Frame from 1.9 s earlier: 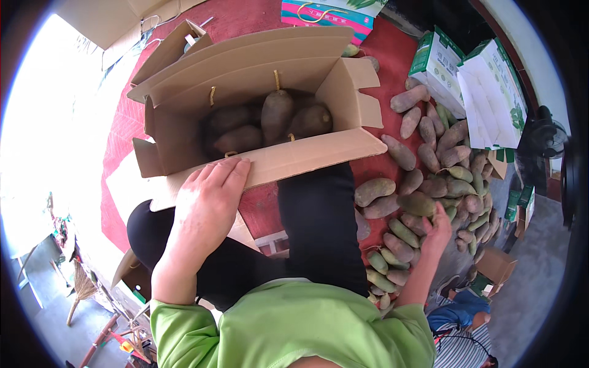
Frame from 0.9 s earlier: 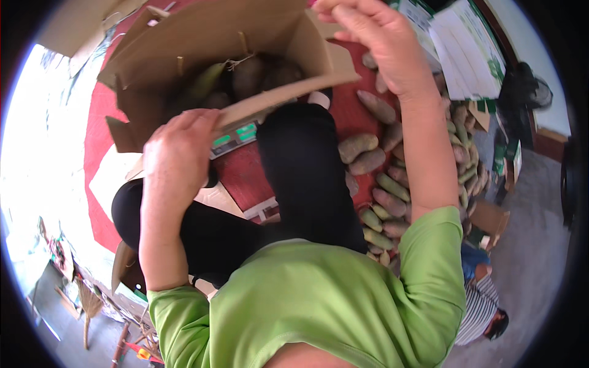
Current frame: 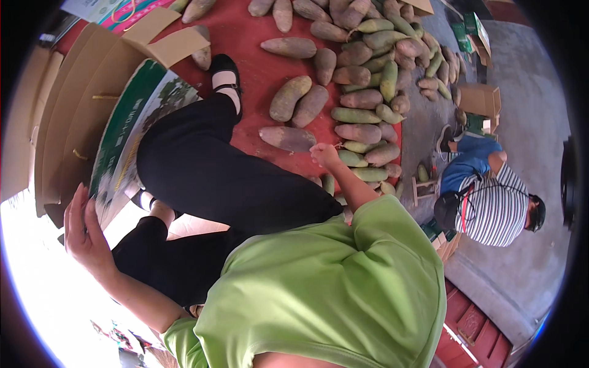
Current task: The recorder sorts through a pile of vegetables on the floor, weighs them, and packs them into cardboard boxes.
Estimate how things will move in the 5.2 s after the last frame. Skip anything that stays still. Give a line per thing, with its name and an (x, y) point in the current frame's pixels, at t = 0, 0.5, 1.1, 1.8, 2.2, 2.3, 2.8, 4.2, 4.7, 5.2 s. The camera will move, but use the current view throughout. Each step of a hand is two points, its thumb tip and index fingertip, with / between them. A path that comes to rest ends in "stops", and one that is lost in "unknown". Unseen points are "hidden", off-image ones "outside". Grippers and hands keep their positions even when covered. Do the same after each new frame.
green and white cardboard box: (110, 129) (114, 118) (116, 138) (93, 162) (73, 174) (71, 173) (73, 173) (98, 149) (114, 132) (112, 129)
large brown radish: hidden hidden hidden hidden (356, 138) (344, 118) (146, 3) (119, 122) stops
left hand: (85, 201)/(81, 185) (73, 201)/(71, 185) (67, 201)/(67, 186) (94, 186)/(83, 185) (110, 204)/(98, 206) (114, 208)/(102, 209) (110, 206)/(101, 206) (83, 200)/(82, 195) (68, 212)/(70, 199) (58, 212)/(60, 200)
right hand: (312, 151)/(309, 151) (345, 168)/(344, 169) (376, 151)/(372, 158) (373, 148)/(367, 154) (357, 143)/(350, 145) (349, 131)/(341, 130) outside (299, 107)/(296, 103) (301, 161)/(300, 160) (310, 152)/(308, 148)

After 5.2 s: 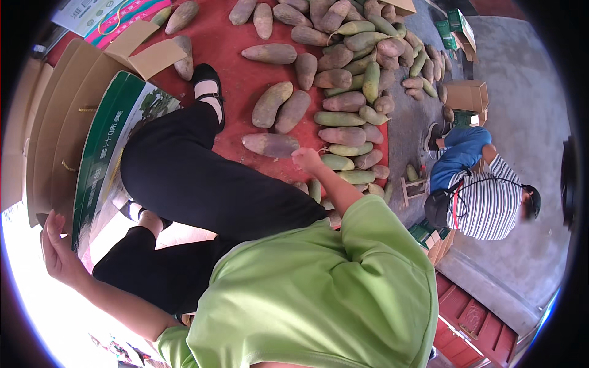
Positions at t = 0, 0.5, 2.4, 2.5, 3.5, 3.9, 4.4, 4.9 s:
green and white cardboard box: (97, 143) (100, 139) (78, 174) (77, 172) (69, 173) (66, 180) (67, 182) (69, 177)
left hand: (49, 223)/(51, 212) (46, 230)/(49, 219) (71, 226)/(70, 219) (74, 226)/(73, 219) (80, 232)/(74, 227) (78, 234)/(70, 229) (69, 231)/(62, 223) (65, 237)/(62, 230)
right hand: (294, 158)/(292, 154) (366, 121)/(368, 106) (310, 115)/(313, 95) (309, 115)/(312, 96) (305, 115)/(310, 101) (304, 114)/(309, 102) (303, 114)/(308, 102) (299, 114)/(305, 102)

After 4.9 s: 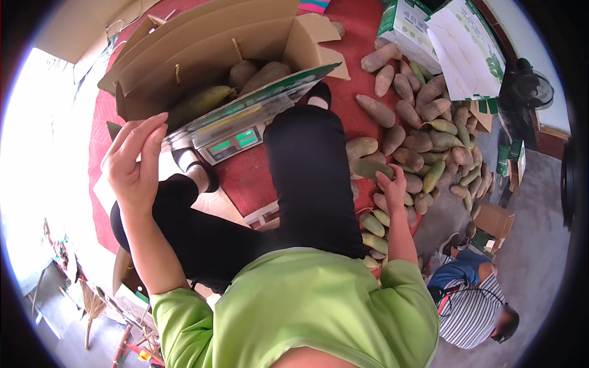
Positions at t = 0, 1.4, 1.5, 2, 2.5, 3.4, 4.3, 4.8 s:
green and white cardboard box: (221, 83) (209, 79) (212, 79) (196, 78) (105, 152) (115, 231) (103, 232) (103, 232)
long green radish with root tail: (371, 169) (384, 139) stops
left hand: (162, 126)/(162, 117) (184, 136)/(171, 113) (192, 129)/(189, 128) (171, 134)/(175, 134) (100, 215)/(98, 217) (105, 252)/(101, 246) (243, 138)/(246, 128) (246, 128)/(250, 118)
right hand: (382, 174)/(389, 167) (339, 17)/outside (322, 5)/outside outside (92, 72)/(92, 67) (94, 162)/(98, 144) (404, 66)/(400, 70) (460, 29)/(445, 36)

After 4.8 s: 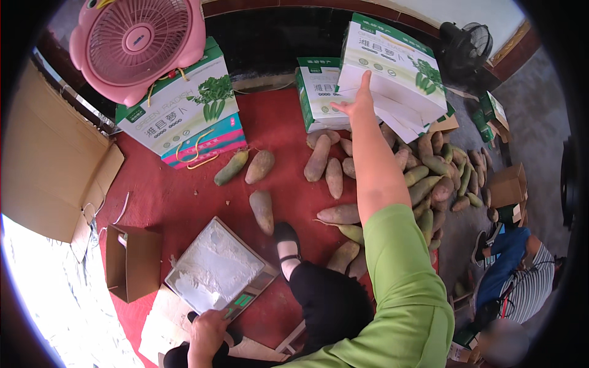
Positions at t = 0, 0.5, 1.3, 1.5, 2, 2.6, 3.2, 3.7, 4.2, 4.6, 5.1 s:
green and white cardboard box: (394, 74) (387, 71) (357, 189) (336, 206) (329, 205) (353, 192) (214, 298) (180, 343) (190, 331) (201, 323) (208, 313)
left hand: (228, 322)/(227, 312) (234, 310)/(233, 301) (233, 320)/(233, 310) (232, 323)/(231, 313) (230, 335)/(229, 326) (224, 341)/(221, 331) (203, 346)/(177, 344) (194, 353)/(190, 346) (196, 349)/(183, 334) (193, 346)/(188, 338) (188, 345)/(185, 339)
right hand: (368, 70)/(359, 86) (362, 76)/(363, 84) (373, 184)/(378, 161) (369, 212)/(378, 182) (314, 260)/(310, 236) (402, 185)/(399, 182) (251, 224)/(245, 211) (153, 281)/(151, 275) (205, 256)/(192, 244) (339, 263)/(336, 258) (332, 281)/(328, 279)

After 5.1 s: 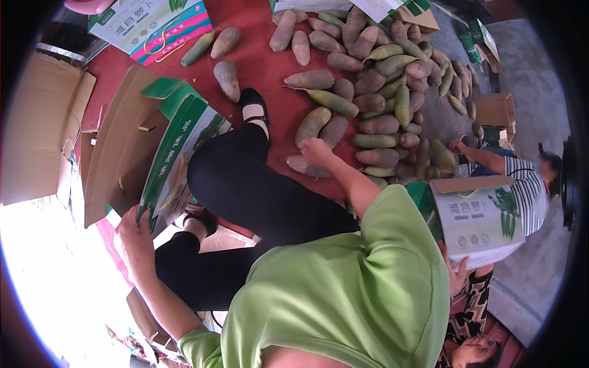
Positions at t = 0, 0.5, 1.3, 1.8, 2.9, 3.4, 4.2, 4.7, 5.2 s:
green and white cardboard box: (156, 152) (153, 154) (144, 162) (142, 165) (139, 159) (148, 151) (156, 155) stops
long green radish with root tail: (332, 102) (321, 98) (335, 107) (237, 68) hidden hidden hidden hidden hidden
left hand: (143, 214)/(141, 208) (140, 225)/(140, 215) (146, 219)/(144, 205) (153, 220)/(150, 207) (143, 224)/(143, 216) (142, 218)/(141, 210) (139, 216)/(138, 214) (142, 220)/(140, 213) (152, 233)/(149, 212)
right hand: (304, 150)/(300, 149) (336, 108)/(337, 95) (340, 111)/(347, 115) (288, 77)/(276, 62) (162, 288)/(158, 280) (240, 211)/(249, 217) (313, 151)/(312, 150) (320, 131)/(317, 126) (311, 85)/(302, 75)

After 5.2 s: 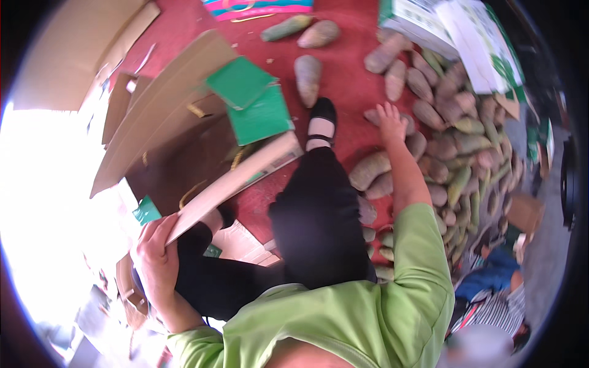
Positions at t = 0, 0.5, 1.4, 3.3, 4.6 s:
green and white cardboard box: (202, 147) (199, 157) (186, 160) (189, 155) (176, 172)
tapered brown radish: (387, 121) (383, 122) (145, 186) (212, 157) hidden
greenish brown radish: hidden hidden hidden (428, 192) (163, 186)
left hand: (170, 240)/(173, 217) (179, 239)/(183, 211) (180, 229)/(188, 206) (179, 222)/(184, 205) (164, 237)/(172, 218)
right hand: (385, 121)/(381, 106) (383, 125)/(380, 114) (162, 183)/(152, 163) (422, 211)/(428, 197) (159, 170)/(155, 146)

